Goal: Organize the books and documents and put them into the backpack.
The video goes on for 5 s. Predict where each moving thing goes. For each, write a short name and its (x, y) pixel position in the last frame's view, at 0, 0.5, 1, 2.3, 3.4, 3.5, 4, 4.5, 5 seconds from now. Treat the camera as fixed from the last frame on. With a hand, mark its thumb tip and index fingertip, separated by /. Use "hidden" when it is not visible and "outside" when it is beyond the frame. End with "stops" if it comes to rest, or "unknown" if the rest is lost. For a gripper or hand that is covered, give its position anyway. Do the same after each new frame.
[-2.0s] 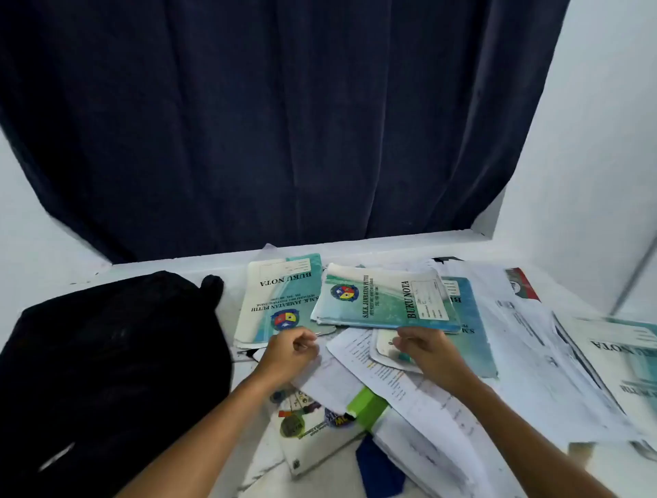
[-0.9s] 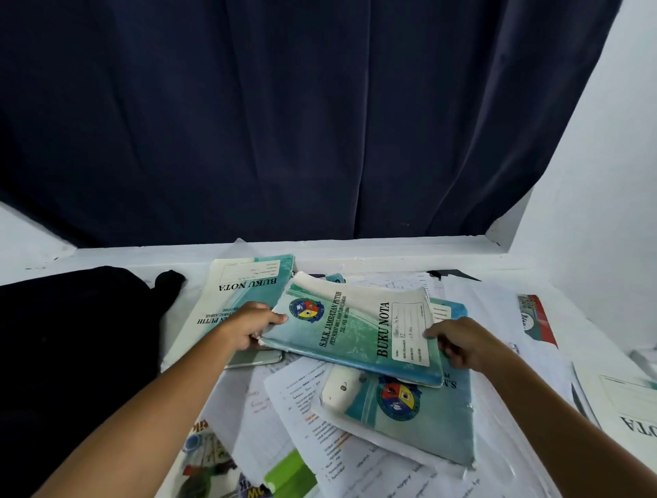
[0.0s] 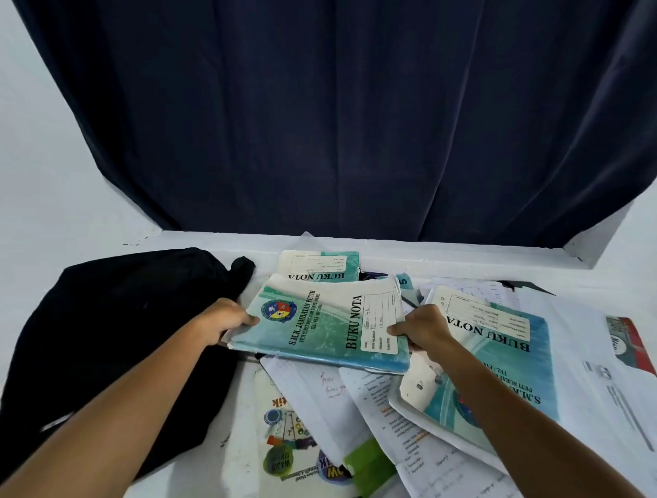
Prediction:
teal and white Buku Nota notebook: (323, 321) (330, 330) (342, 347) (342, 347) (342, 347) (342, 347) (309, 374) hidden hidden
teal and white Buku Nota notebook: (491, 365) (491, 365) (513, 376) (611, 262) (410, 298) (375, 301) (317, 325) stops
left hand: (257, 325)/(249, 324) (330, 289)/(320, 294) (460, 336)/(451, 322) (485, 268)/(502, 295) (336, 303)/(334, 280) (301, 302)/(307, 284) (265, 324)/(252, 316) (269, 303)/(252, 306) (265, 319)/(254, 319)
right hand: (389, 333)/(401, 332) (427, 320)/(439, 328) (561, 373)/(561, 377) (612, 302)/(622, 291) (484, 294)/(468, 287) (447, 303)/(441, 291) (385, 323)/(393, 318) (389, 320)/(396, 322) (382, 317)/(384, 309)

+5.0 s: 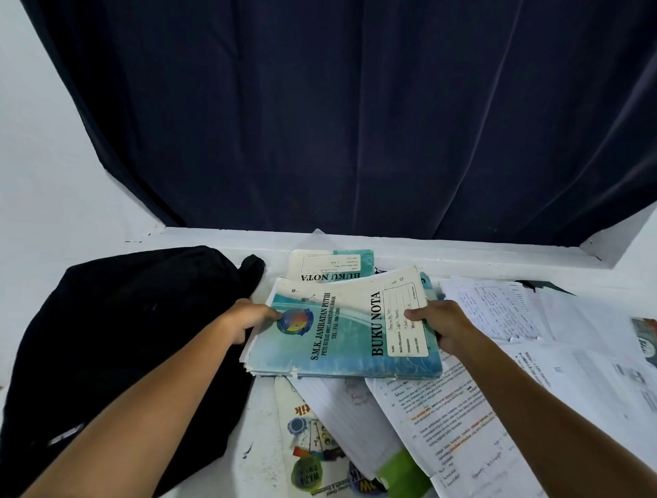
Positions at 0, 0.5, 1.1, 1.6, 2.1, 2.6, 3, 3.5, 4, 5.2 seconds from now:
teal and white Buku Nota notebook: (344, 327) (349, 315) (407, 303) (513, 380) (524, 399) (509, 394) stops
teal and white Buku Nota notebook: (331, 265) (331, 265) (331, 265) (331, 265) (331, 265) (331, 265) (331, 298) (318, 293) (417, 244) (540, 399)
left hand: (282, 321)/(270, 321) (285, 304)/(274, 315) (342, 284)/(339, 292) (431, 359)/(423, 351) (442, 370)/(422, 358) (347, 305)/(325, 315) (303, 288)/(293, 297) (291, 280)/(287, 289) (332, 252)/(363, 263) (424, 367)/(418, 351)
right hand: (406, 320)/(407, 311) (407, 310)/(407, 304) (476, 300)/(472, 300) (589, 380)/(584, 378) (603, 404)/(621, 403) (452, 314)/(449, 317) (374, 299)/(372, 298) (362, 297)/(355, 288) (449, 270)/(447, 255) (598, 390)/(601, 393)

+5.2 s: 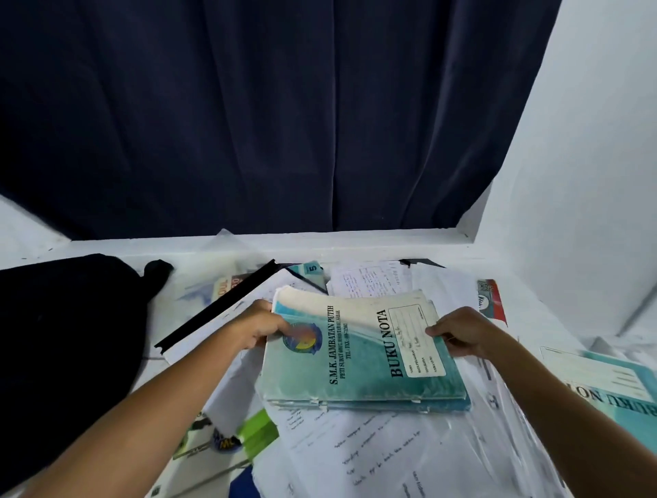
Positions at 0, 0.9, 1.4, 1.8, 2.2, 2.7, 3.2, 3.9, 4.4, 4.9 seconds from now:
teal and white Buku Nota notebook: (606, 390) (606, 390) (647, 475) outside outside (604, 265) (410, 266) (360, 343) (362, 350) (357, 347)
black backpack: (67, 354) (67, 354) (67, 354) (67, 354) (67, 354) (67, 354) (67, 354) (67, 354) (67, 354) (33, 370)
left hand: (293, 338)/(290, 326) (589, 435)/(580, 389) (655, 472)/(622, 411) outside/(621, 375) (635, 319)/(534, 286) (549, 277)/(534, 282) (341, 271)/(342, 264) (294, 333)/(286, 326) (290, 330)/(272, 315) (136, 344)/(121, 316)
right hand: (430, 338)/(434, 341) outside outside outside outside outside (569, 235)/(487, 243) (425, 339)/(441, 343) (415, 318)/(423, 312) (224, 312)/(231, 308)

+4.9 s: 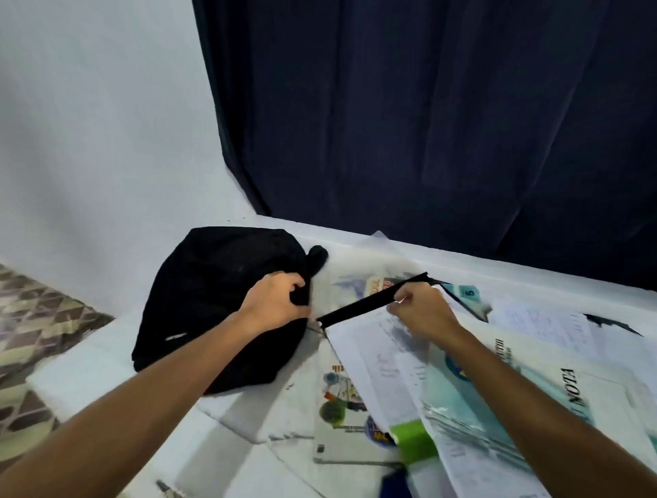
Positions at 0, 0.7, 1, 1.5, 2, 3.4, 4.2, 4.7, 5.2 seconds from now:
black backpack: (226, 306) (144, 268) (155, 274) (166, 269) (161, 267) (125, 248) (128, 255) (71, 259) (55, 268)
left hand: (314, 313)/(303, 286) (166, 317)/(179, 297) (171, 326)/(179, 306) (175, 308)/(179, 294) (170, 287)/(154, 268) (164, 284)/(163, 285) (132, 318)/(128, 317) (107, 337)/(105, 337) (104, 321)/(99, 331)
right hand: (386, 309)/(394, 308) (192, 311)/(198, 289) (193, 321)/(198, 302) (227, 297)/(229, 291) (232, 269)/(229, 266) (169, 257)/(174, 263) (167, 277)/(177, 277) (138, 286)/(139, 290) (113, 351)/(122, 343)

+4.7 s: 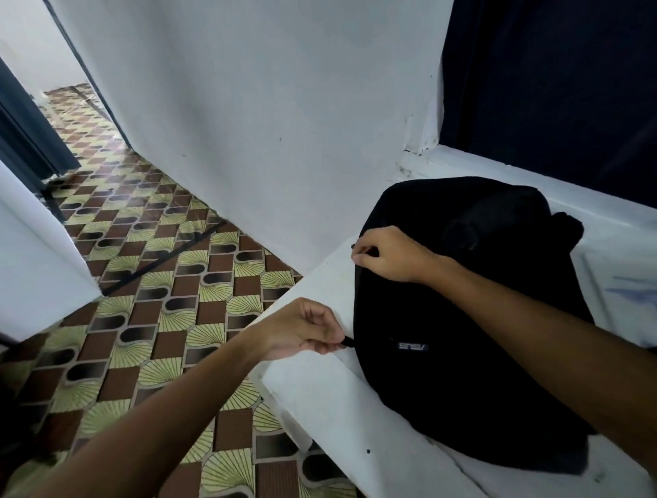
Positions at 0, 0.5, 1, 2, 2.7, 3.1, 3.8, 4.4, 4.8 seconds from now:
black backpack: (472, 318) (475, 316) (470, 314) (515, 360) (504, 358) (497, 355) (496, 363) (487, 353) (522, 383)
left hand: (348, 342)/(344, 340) (331, 308)/(329, 324) (372, 315)/(348, 328) (508, 490)/(480, 414) (461, 458)/(450, 442) (656, 481)/(584, 423) (642, 452)/(581, 426) (618, 417)/(573, 409) (620, 373)/(577, 364)
right hand: (355, 256)/(352, 259) (348, 356)/(363, 353) (354, 363)/(350, 360) outside/(516, 490) outside outside (615, 330)/(628, 342) (579, 276)/(581, 275) (642, 438)/(561, 361)

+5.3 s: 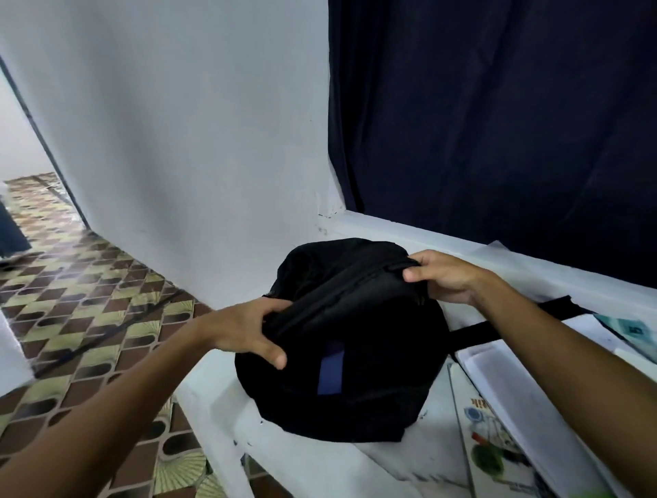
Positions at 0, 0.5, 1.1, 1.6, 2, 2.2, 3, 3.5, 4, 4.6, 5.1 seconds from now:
black backpack: (344, 341) (337, 305) (339, 273) (343, 298) (342, 304) (339, 300) (433, 325) stops
left hand: (292, 362)/(310, 320) (288, 206)/(288, 210) (305, 188)/(302, 197) (318, 300)/(331, 251) (321, 278)/(332, 246) (335, 272)/(345, 240) outside/(655, 368) (646, 391)/(629, 400) (638, 375)/(631, 382) outside outside
right hand: (404, 287)/(386, 282) (407, 180)/(389, 203) (391, 195)/(392, 207) (349, 287)/(347, 250) (349, 276)/(355, 245) (353, 274)/(360, 239) outside outside outside outside outside

